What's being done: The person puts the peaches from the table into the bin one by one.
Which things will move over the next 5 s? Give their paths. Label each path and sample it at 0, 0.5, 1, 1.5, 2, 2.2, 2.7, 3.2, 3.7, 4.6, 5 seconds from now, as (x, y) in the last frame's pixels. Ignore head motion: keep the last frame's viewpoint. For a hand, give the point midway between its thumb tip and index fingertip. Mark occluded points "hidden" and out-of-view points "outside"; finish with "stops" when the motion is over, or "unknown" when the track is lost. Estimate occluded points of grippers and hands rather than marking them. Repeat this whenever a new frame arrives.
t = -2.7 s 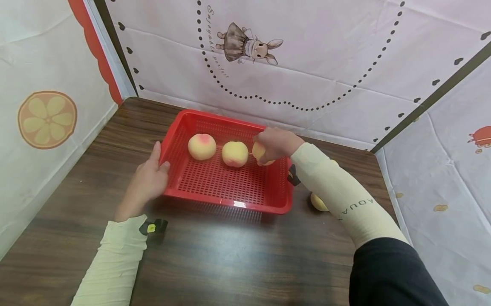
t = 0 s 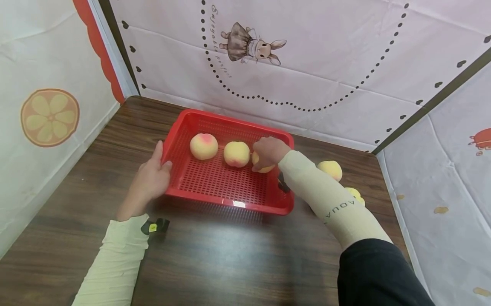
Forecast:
right hand: (246, 165) (244, 166) (244, 164) (248, 161) (251, 160) (251, 159) (250, 156) (252, 158) (256, 158) (279, 155) (301, 157)

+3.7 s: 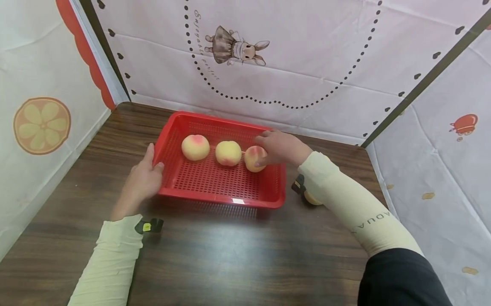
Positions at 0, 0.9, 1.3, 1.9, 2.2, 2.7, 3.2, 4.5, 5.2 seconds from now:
right hand: (245, 156) (268, 152) (289, 153) (307, 153) (306, 154) (299, 158) stops

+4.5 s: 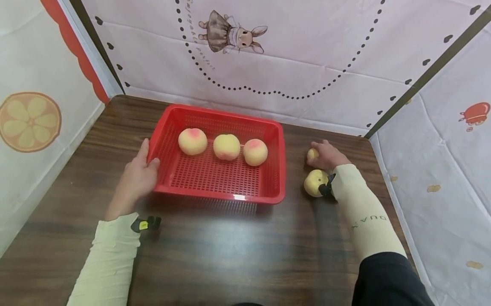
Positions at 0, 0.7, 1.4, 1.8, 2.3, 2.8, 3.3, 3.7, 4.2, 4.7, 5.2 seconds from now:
yellow peach: (318, 157) (319, 156) (320, 154) (321, 151) (322, 148) (324, 146) (324, 143) (323, 141) (325, 138) (322, 136) (318, 135)
right hand: (299, 153) (299, 155) (300, 151) (301, 150) (303, 148) (304, 146) (302, 145) (303, 143) (303, 141) (301, 139) (297, 138)

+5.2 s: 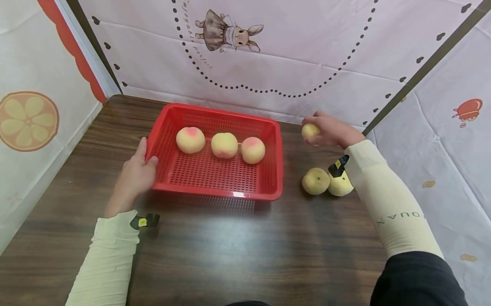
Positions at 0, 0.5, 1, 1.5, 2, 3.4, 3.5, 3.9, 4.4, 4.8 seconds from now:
yellow peach: (314, 133) (307, 131) (300, 131) (289, 134) (282, 137) (256, 147) (254, 149) (250, 153) (246, 158) (245, 162)
right hand: (293, 135) (287, 134) (280, 136) (268, 139) (262, 142) (237, 153) (236, 155) (234, 162) (230, 167) (230, 172)

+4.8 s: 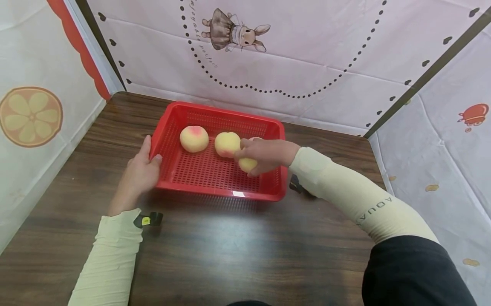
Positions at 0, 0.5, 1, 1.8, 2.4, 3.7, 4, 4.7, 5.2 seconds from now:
yellow peach: (249, 162) (249, 167) (250, 170) (250, 174) (250, 176) (251, 178) (251, 178) (255, 176) (255, 176)
right hand: (234, 172) (235, 177) (236, 180) (237, 184) (237, 187) (237, 187) (236, 186) (234, 181) (236, 177)

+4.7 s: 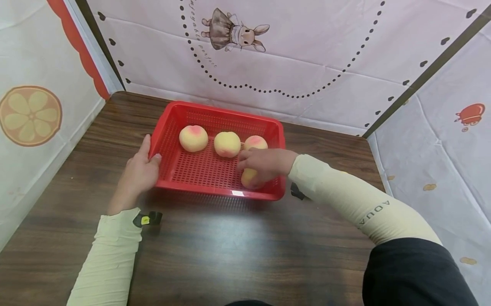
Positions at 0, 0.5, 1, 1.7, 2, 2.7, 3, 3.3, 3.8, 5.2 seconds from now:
right hand: (234, 181) (235, 176) (237, 170) (255, 167) (263, 165) (289, 163) (300, 165) (305, 170) (298, 174) (292, 178)

